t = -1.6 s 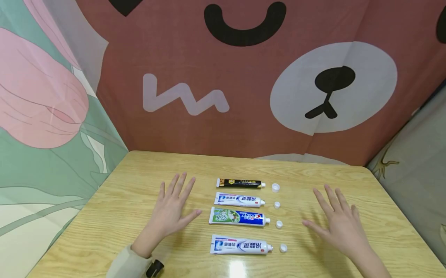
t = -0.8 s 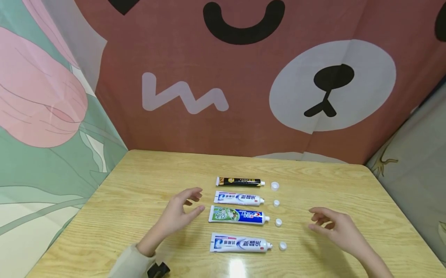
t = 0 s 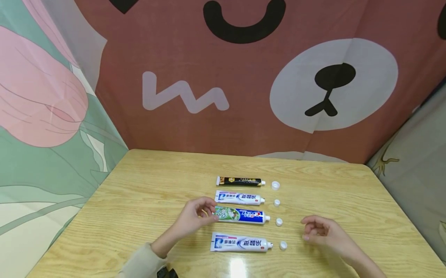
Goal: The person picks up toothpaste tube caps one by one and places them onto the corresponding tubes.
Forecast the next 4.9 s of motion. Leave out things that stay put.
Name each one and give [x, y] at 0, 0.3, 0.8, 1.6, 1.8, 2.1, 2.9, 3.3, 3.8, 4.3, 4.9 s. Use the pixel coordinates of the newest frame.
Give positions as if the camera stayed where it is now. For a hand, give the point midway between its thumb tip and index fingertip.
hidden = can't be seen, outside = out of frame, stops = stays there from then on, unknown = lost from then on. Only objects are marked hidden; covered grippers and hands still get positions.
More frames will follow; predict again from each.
white toothpaste tube: [241, 244] [241, 244] [241, 244] [241, 244] [241, 244] [242, 244] [242, 243] [242, 244] [242, 241] [242, 238] [243, 231]
small white toothpaste cap: [284, 245] [284, 245] [284, 245] [284, 245] [284, 245] [284, 245] [283, 244] [284, 244] [284, 244] [287, 244] [284, 235]
left hand: [220, 213] [223, 215] [232, 226] [241, 241] [241, 245] [240, 247] [238, 248] [237, 248] [239, 245] [240, 242] [241, 234]
right hand: [306, 230] [299, 236] [292, 242] [286, 245] [285, 246] [283, 247] [281, 247] [282, 248] [283, 249] [285, 247] [284, 239]

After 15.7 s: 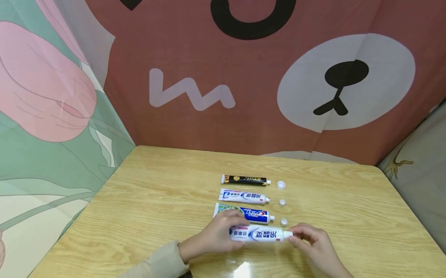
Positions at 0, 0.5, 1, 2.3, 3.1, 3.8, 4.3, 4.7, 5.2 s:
left hand: [249, 236] [239, 236] [237, 233] [233, 234] [234, 221] [236, 212] [239, 214] stops
right hand: [290, 237] [287, 241] [284, 241] [284, 244] [294, 231] [290, 223] [285, 222] stops

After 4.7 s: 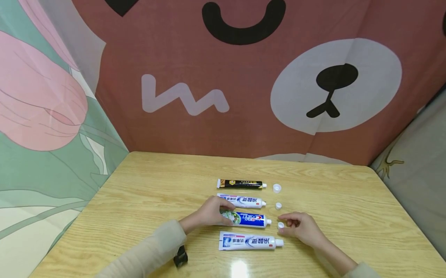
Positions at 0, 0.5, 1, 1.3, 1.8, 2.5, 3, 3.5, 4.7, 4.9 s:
small white toothpaste cap: [281, 225] [281, 225] [282, 224] [284, 224] [285, 218] [282, 213] [280, 214] [278, 215] stops
right hand: [280, 226] [280, 227] [281, 227] [283, 225] [284, 220] [282, 216] [280, 216] [279, 217] stops

